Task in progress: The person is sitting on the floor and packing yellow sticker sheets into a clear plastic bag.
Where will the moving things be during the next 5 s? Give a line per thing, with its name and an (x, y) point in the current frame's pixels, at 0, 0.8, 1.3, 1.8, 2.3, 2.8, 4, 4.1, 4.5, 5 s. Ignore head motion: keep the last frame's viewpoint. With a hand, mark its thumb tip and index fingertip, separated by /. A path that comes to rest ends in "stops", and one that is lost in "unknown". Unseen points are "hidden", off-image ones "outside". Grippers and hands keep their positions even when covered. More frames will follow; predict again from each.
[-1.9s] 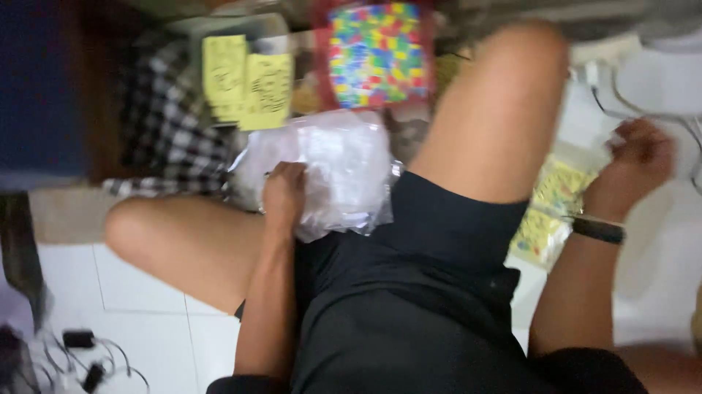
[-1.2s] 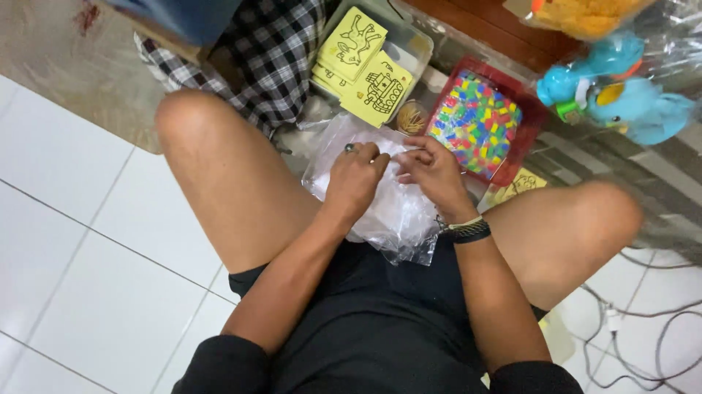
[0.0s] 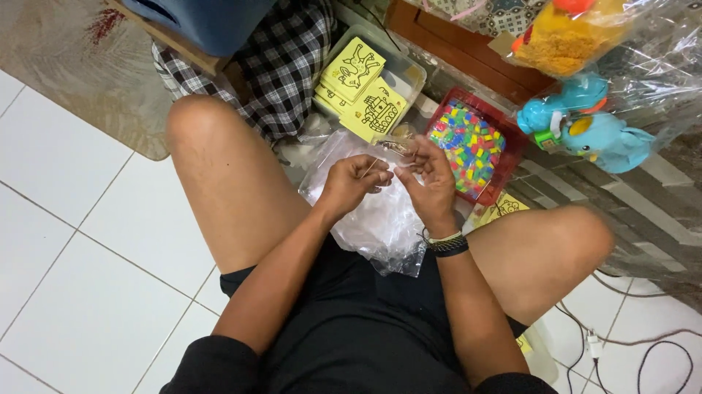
yellow sticker sheet with tank drawing: (375, 112) (375, 112) (375, 112) (370, 110) (370, 110) (407, 107) (443, 153) (436, 159) (430, 164) (414, 175)
small clear plastic bag: (392, 162) (382, 143) (313, 103) (317, 98) (322, 100) (345, 110) (398, 177) stops
left hand: (384, 176)/(385, 166) (360, 152)/(362, 141) (311, 119)/(312, 115) (314, 121)/(315, 118) (318, 125)/(318, 122) (333, 132)/(332, 128) (390, 182)/(391, 176) (390, 183)/(392, 176) (386, 182)/(390, 175) (384, 182)/(390, 172)
right hand: (393, 170)/(418, 138) (406, 141)/(403, 135) (385, 135)/(365, 118) (381, 128)/(370, 122) (376, 129)/(368, 124) (423, 103)/(417, 99) (493, 134)/(491, 136) (480, 136)/(478, 139) (460, 137)/(458, 138) (431, 148)/(431, 148)

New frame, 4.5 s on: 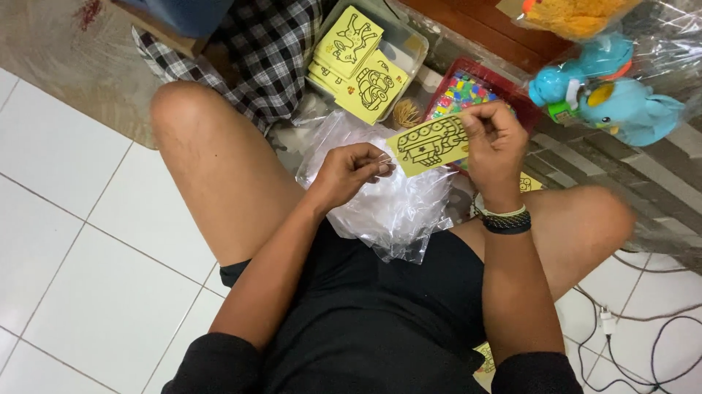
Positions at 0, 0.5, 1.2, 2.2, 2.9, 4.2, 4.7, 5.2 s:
yellow sticker sheet with tank drawing: (430, 146) (413, 158) (384, 162) (375, 140) (389, 151) (388, 151) (363, 130) (382, 153)
small clear plastic bag: (393, 163) (393, 165) (386, 160) (374, 131) (392, 147) (389, 146) (364, 120) (384, 147)
small multicolored packet strip: hidden hidden hidden hidden (458, 123) (381, 224) (372, 212) (446, 134)
left hand: (384, 167)/(388, 159) (382, 168)/(388, 157) (378, 156)/(380, 141) (358, 144)/(359, 134) (371, 155)/(376, 144) (375, 150)/(374, 138) (348, 132)/(347, 122) (370, 154)/(370, 143)
right hand: (461, 115)/(459, 116) (430, 129)/(430, 129) (404, 149)/(407, 143) (464, 133)/(469, 133) (452, 124)/(458, 107) (424, 122)/(423, 122) (380, 215)/(374, 197) (441, 129)/(447, 125)

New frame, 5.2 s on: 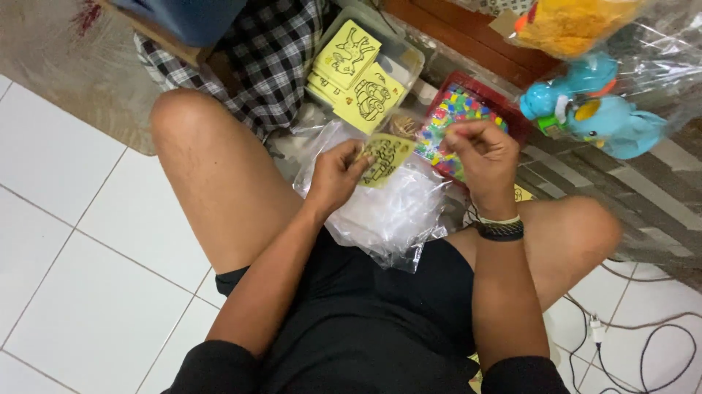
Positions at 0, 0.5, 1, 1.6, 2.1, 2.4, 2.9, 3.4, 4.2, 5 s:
yellow sticker sheet with tank drawing: (383, 161) (397, 172) (395, 171) (393, 167) (390, 168) (388, 177) (385, 171) (379, 168) (382, 162) (685, 316)
small clear plastic bag: (385, 154) (401, 166) (398, 166) (397, 155) (391, 157) (390, 170) (388, 160) (379, 166) (382, 162) (685, 316)
small multicolored packet strip: (448, 143) (431, 150) (424, 157) (393, 175) (391, 179) (389, 181) (380, 185) (376, 179) (376, 179) (684, 317)
left hand: (371, 161)/(372, 150) (384, 173)/(390, 163) (381, 173)/(388, 162) (385, 165)/(387, 152) (397, 178)/(388, 138) (384, 156)/(386, 150) (377, 153)/(385, 135) (375, 154)/(378, 141) (366, 147)/(363, 144) (390, 181)/(388, 167)
right hand: (442, 139)/(448, 135) (426, 151)/(428, 145) (424, 153)/(425, 148) (433, 141)/(442, 112) (419, 150)/(416, 152) (402, 155)/(401, 158) (417, 135)/(431, 115) (399, 153)/(399, 136) (401, 149)/(406, 146) outside

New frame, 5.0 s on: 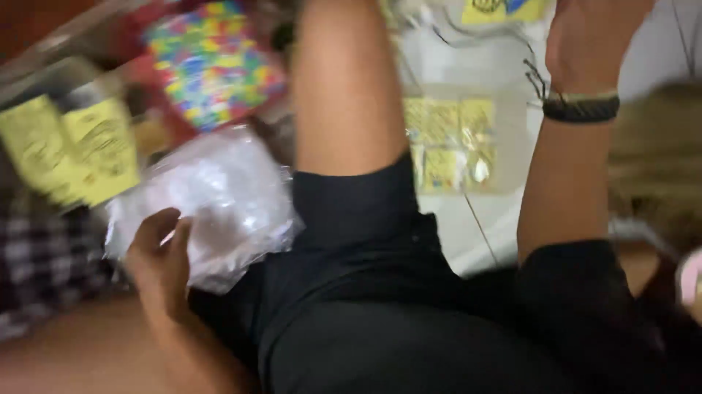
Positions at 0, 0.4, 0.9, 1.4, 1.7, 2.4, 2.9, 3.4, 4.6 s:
yellow sticker sheet with tank drawing: (502, 9) (481, 151) (452, 141) (447, 127) (447, 127) hidden hidden hidden hidden
small clear plastic bag: (502, 9) (481, 151) (452, 141) (447, 127) (447, 127) hidden hidden hidden hidden
small multicolored packet strip: (507, 5) (475, 164) (451, 156) (447, 146) hidden hidden hidden hidden hidden
small clear plastic bag: hidden hidden hidden hidden hidden hidden (151, 225) (137, 228) (112, 223)
left hand: (185, 227)/(173, 216) (226, 223)/(208, 209) (225, 222)/(210, 206) (203, 231)/(198, 221) (196, 227)/(197, 224) (157, 251)/(149, 242) (159, 252)/(132, 236) (150, 248)/(148, 240) (64, 268)/(70, 265)
right hand: (610, 22)/(627, 16) (497, 146)/(498, 147) (464, 137)/(471, 138) (460, 128)/(475, 122) (460, 118)/(474, 111) (142, 168)/(88, 124) (146, 206)/(148, 202) (128, 217)/(99, 189) (142, 174)/(143, 170)

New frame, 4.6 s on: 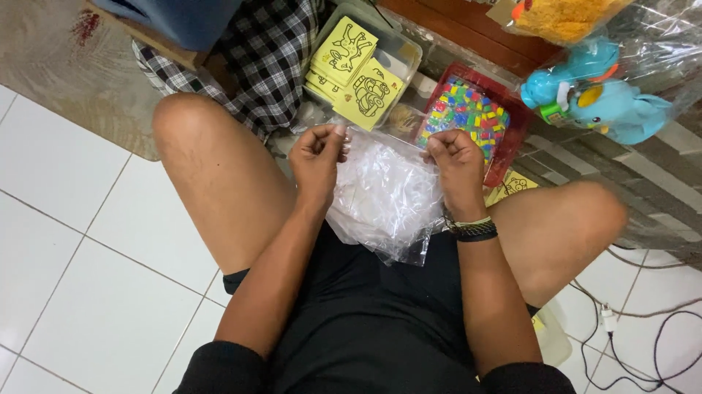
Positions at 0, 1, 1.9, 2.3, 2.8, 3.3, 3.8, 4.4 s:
yellow sticker sheet with car drawing: (369, 95) (369, 95) (359, 88) (351, 92) (402, 76) (468, 106) (432, 130) (422, 146)
small clear plastic bag: (384, 140) (331, 100) (275, 81) (276, 84) (314, 95) (384, 171) (399, 179) (397, 176)
left hand: (339, 128)/(337, 129) (316, 118)/(314, 103) (287, 104)/(288, 96) (287, 108)/(290, 100) (316, 119)/(320, 114) (377, 166)/(378, 162) (389, 181)/(393, 174) (384, 181)/(390, 172)
right hand: (429, 141)/(432, 140) (389, 128)/(384, 118) (369, 122)/(342, 98) (353, 120)/(341, 98) (417, 89)/(414, 78) (497, 117)/(514, 108) (467, 121)/(470, 115) (452, 129)/(447, 121)

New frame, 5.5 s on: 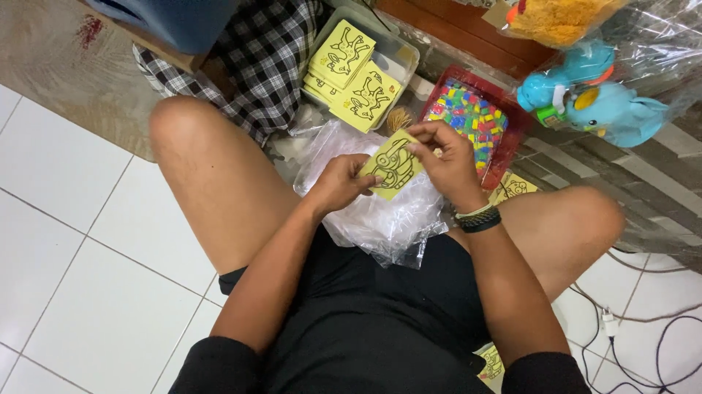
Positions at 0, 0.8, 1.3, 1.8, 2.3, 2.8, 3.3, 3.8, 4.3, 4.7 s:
yellow sticker sheet with car drawing: (393, 164) (375, 179) (375, 168) (350, 143) (349, 144) (350, 144) (354, 147) (366, 152) stops
small clear plastic bag: (389, 172) (378, 175) (379, 159) (350, 129) (349, 132) (351, 132) (356, 134) (367, 139) stops
small multicolored packet strip: hidden hidden hidden (458, 122) (429, 136) (429, 134) (429, 132) (428, 131) (436, 128) (434, 124)
left hand: (376, 181)/(380, 175) (375, 181)/(373, 177) (365, 173)/(368, 160) (346, 145)/(341, 137) (349, 145)/(342, 139) (351, 148)/(342, 145) (353, 151)/(346, 143) (362, 157)/(358, 148) stops
right hand: (407, 144)/(408, 128) (391, 168)/(388, 157) (422, 136)/(421, 132) (453, 123)/(453, 114) (418, 131)/(421, 128) (391, 143)/(389, 136) (393, 141)/(392, 139) (414, 123)/(415, 120) (417, 121)/(421, 120) (421, 115)/(420, 117)

